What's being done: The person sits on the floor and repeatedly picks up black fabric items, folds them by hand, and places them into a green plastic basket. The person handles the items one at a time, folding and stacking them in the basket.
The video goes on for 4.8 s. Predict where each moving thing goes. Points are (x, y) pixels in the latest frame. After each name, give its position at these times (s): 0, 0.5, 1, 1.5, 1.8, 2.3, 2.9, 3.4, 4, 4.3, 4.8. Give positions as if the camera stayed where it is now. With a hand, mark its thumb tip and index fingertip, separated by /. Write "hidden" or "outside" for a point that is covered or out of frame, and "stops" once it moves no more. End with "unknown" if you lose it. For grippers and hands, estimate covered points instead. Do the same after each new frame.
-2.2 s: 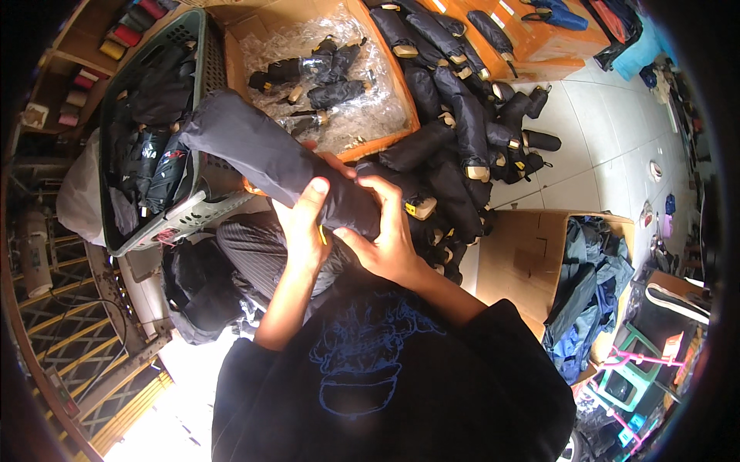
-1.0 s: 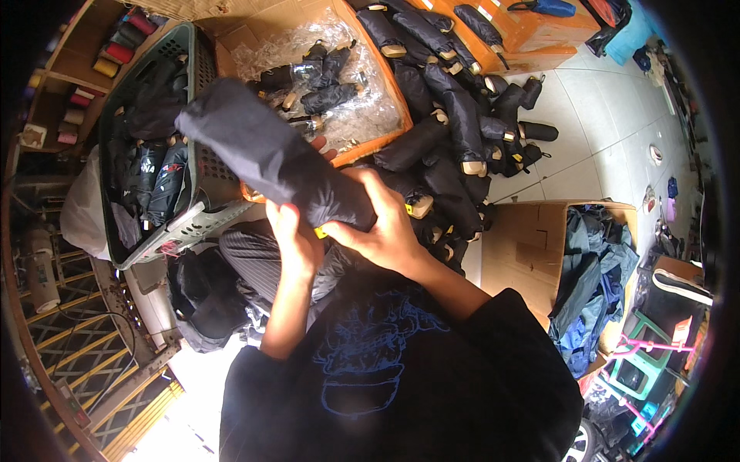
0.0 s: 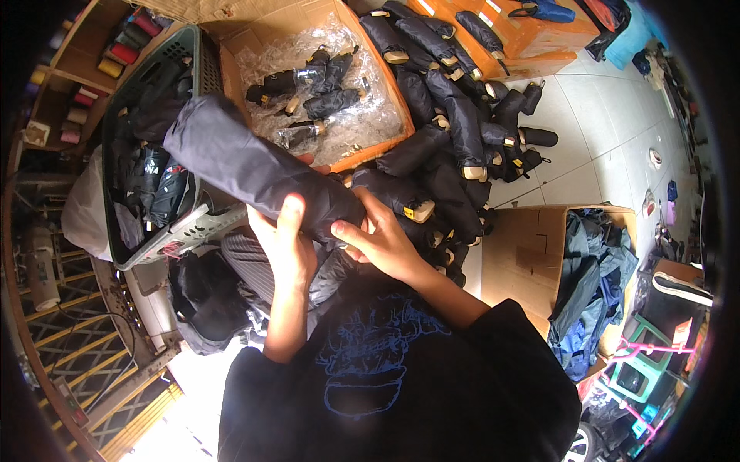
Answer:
black folded umbrella in sleeve: (264, 169) (266, 185) (235, 187) (273, 169) (302, 166) (297, 188) (332, 223) (329, 216) (310, 216) stops
black folded umbrella with white lettering: (296, 136) (296, 136) (296, 136) (296, 136) (296, 136) (296, 136) (296, 136) (289, 143) (306, 111) (338, 96) (348, 179)
left hand: (302, 193)/(283, 159) (327, 204)/(311, 180) (274, 199)/(250, 158) (313, 174)/(300, 151) (355, 195)/(328, 171) (287, 180)/(270, 169) (314, 231)/(309, 223) (312, 229)/(306, 221) (273, 224)/(269, 215) (137, 218)/(119, 215) (117, 241)/(112, 228)
right hand: (329, 229)/(334, 204) (330, 226)/(349, 184) (368, 206)/(372, 190) (391, 150)/(345, 150) (389, 162)/(349, 161) (327, 225)/(338, 192) (302, 146)/(302, 143) (303, 148)/(300, 142) (317, 127)/(310, 99) (354, 81)/(316, 95) (350, 156)/(322, 170)

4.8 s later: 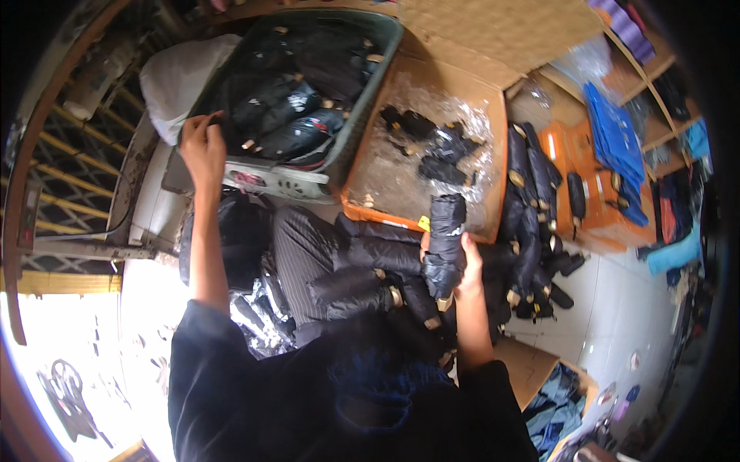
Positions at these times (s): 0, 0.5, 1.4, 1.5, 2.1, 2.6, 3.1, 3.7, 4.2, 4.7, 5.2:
black folded umbrella with white lettering: (445, 247) (431, 302) (427, 320) (426, 322) (433, 315) (438, 316) (429, 312) (422, 310) (416, 302) (403, 326) (400, 315)
black fabric umbrella sleeve: (225, 115) (425, 242) (403, 252) (407, 253) (414, 266) (413, 262) (411, 269) (416, 260) (405, 243) (409, 273) (393, 263)
left hand: (214, 126)/(217, 112) (409, 260)/(417, 233) (411, 277)/(413, 271) (417, 281)/(419, 275) (412, 285)/(413, 281) (418, 296)/(421, 292) (418, 303)/(421, 293) (418, 292)/(422, 286) (418, 262)/(421, 256) (415, 318)/(414, 306) (411, 287)/(399, 268)
right hand: (465, 234)/(432, 226) (456, 302)/(414, 274) (438, 332)/(422, 290) (434, 331)/(426, 288) (427, 319)/(441, 289) (432, 324)/(448, 294) (421, 315)/(441, 290) (414, 315)/(437, 292) (407, 305)/(439, 287) (423, 310)/(421, 298) (394, 330)/(409, 306)

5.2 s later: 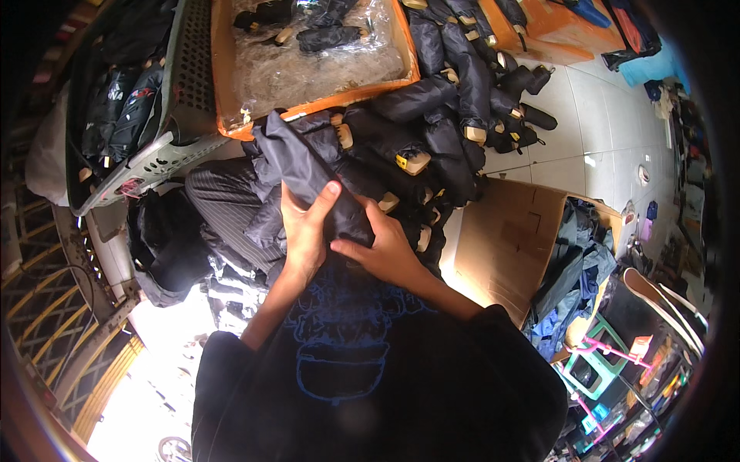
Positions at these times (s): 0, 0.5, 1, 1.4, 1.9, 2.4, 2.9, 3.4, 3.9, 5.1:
black folded umbrella with white lettering: (340, 217) (333, 207) (328, 206) (326, 189) (313, 171) (305, 150) (304, 133) (307, 122) (327, 101) (304, 99)
black fabric umbrella sleeve: (298, 165) (284, 160) (294, 153) (308, 152) (292, 137) (291, 136) (296, 120) (301, 112) (323, 93) (299, 92)
left hand: (326, 183)/(311, 165) (322, 183)/(311, 160) (317, 183)/(330, 161) (337, 188)/(340, 169) (305, 170)/(320, 140) (334, 168)/(333, 153) (292, 137)/(335, 130) (348, 161)/(350, 144) (336, 157)/(332, 146) (341, 144)/(334, 120)
right hand: (340, 239)/(348, 201) (337, 227)/(345, 193) (330, 226)/(339, 198) (334, 220)/(345, 182) (334, 214)/(329, 201) (332, 202)/(337, 173) (324, 197)/(330, 167) (332, 192)/(341, 160) (341, 164)/(369, 160) (332, 162)/(346, 140)

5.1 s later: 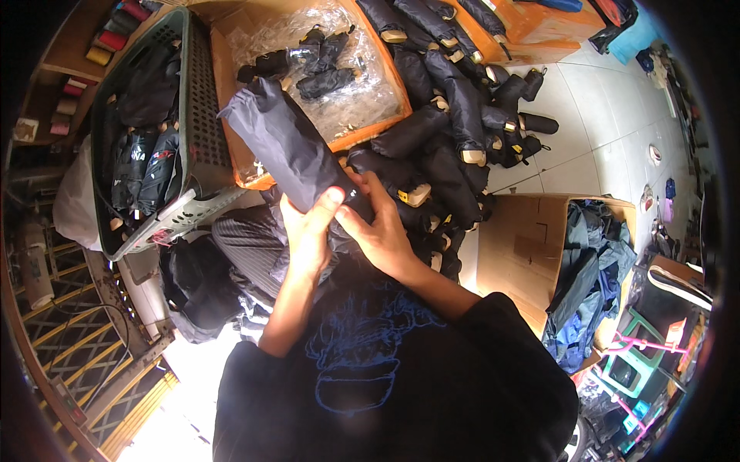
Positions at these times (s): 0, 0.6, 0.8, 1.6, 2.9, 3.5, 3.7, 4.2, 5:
black folded umbrella with white lettering: (301, 155) (268, 168) (282, 174) (290, 155) (306, 169) (329, 255) (329, 255) (303, 259) (303, 259)
black fabric umbrella sleeve: (295, 149) (262, 164) (277, 171) (285, 152) (304, 166) (328, 257) (328, 258) (301, 261) (301, 261)
black folded umbrella: (326, 82) (326, 82) (326, 82) (326, 82) (326, 82) (326, 82) (324, 82) (321, 95) (323, 124)
left hand: (334, 192)/(330, 169) (305, 200)/(297, 158) (334, 219)/(332, 181) (342, 203)/(350, 188) (352, 201)/(340, 185) (326, 262)/(318, 252) (324, 258)/(316, 244) (159, 221)/(156, 222) (170, 214)/(159, 213)
right hand: (332, 207)/(344, 184) (324, 227)/(312, 211) (331, 226)/(327, 202) (340, 218)/(340, 182) (351, 217)/(351, 190) (321, 154)/(325, 149) (321, 94)/(322, 82) (324, 108)/(321, 81) (331, 117)/(296, 97)

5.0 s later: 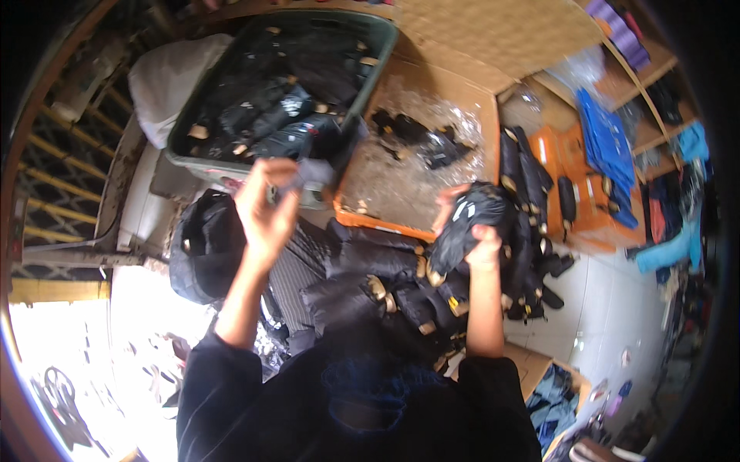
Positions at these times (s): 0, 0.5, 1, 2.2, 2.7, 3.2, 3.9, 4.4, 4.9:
black folded umbrella: (466, 229) (439, 294) (448, 293) (430, 308) (434, 309) (435, 304) (433, 311) (406, 317) (408, 317)
black fabric umbrella sleeve: (314, 165) (391, 258) (399, 213) (411, 237) (401, 250) (413, 249) (421, 235) (407, 242) (390, 282)
left hand: (298, 187)/(292, 178) (398, 279)/(394, 252) (399, 239)/(406, 229) (410, 270)/(417, 261) (410, 282)/(417, 275) (411, 283)/(415, 280) (403, 288)/(407, 284) (388, 281)/(395, 281) (385, 285)/(387, 283)
right hand: (477, 231)/(455, 193) (449, 301)/(420, 264) (450, 299)/(432, 260) (416, 301)/(436, 270) (417, 299)/(438, 270) (417, 300)/(443, 276) (419, 291)/(440, 278) (422, 286)/(424, 283) (403, 316)/(417, 288)

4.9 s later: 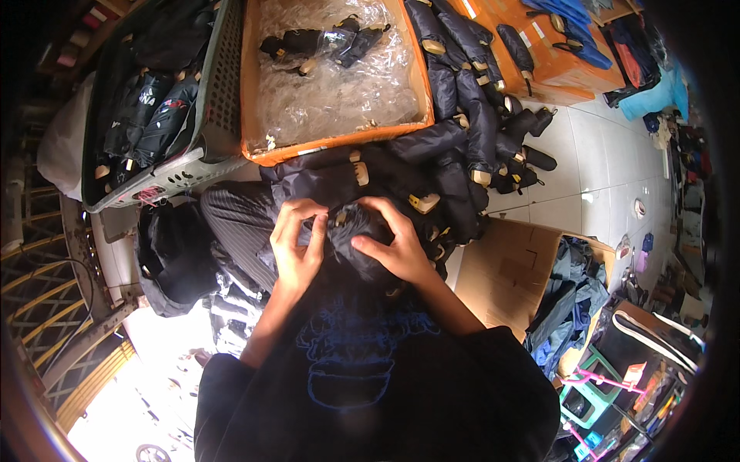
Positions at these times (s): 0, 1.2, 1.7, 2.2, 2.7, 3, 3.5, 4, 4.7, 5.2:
black folded umbrella: (360, 240) (369, 250) (363, 254) (359, 264) (363, 263) (358, 261) (357, 257) (365, 258) (373, 260) (369, 255)
black fabric umbrella sleeve: (324, 210) (313, 189) (307, 199) (319, 205) (346, 197) (342, 199) (325, 196) (332, 181) (356, 187) (344, 183)
left hand: (321, 215)/(320, 212) (329, 230)/(321, 216) (322, 235)/(320, 234) (336, 255)/(328, 242) (338, 244)/(331, 240) (330, 242)/(332, 224) (326, 242)/(328, 242) (334, 233)/(334, 231) (364, 223)/(353, 205) (348, 222)/(349, 198)
right hand: (354, 241)/(359, 203) (357, 245)/(352, 207) (351, 254)/(350, 218) (360, 248)/(359, 230) (354, 249)/(365, 223) (353, 254)/(363, 225) (349, 256)/(363, 222) (356, 231)/(374, 210) (370, 238)/(386, 215) (360, 249)/(372, 231)

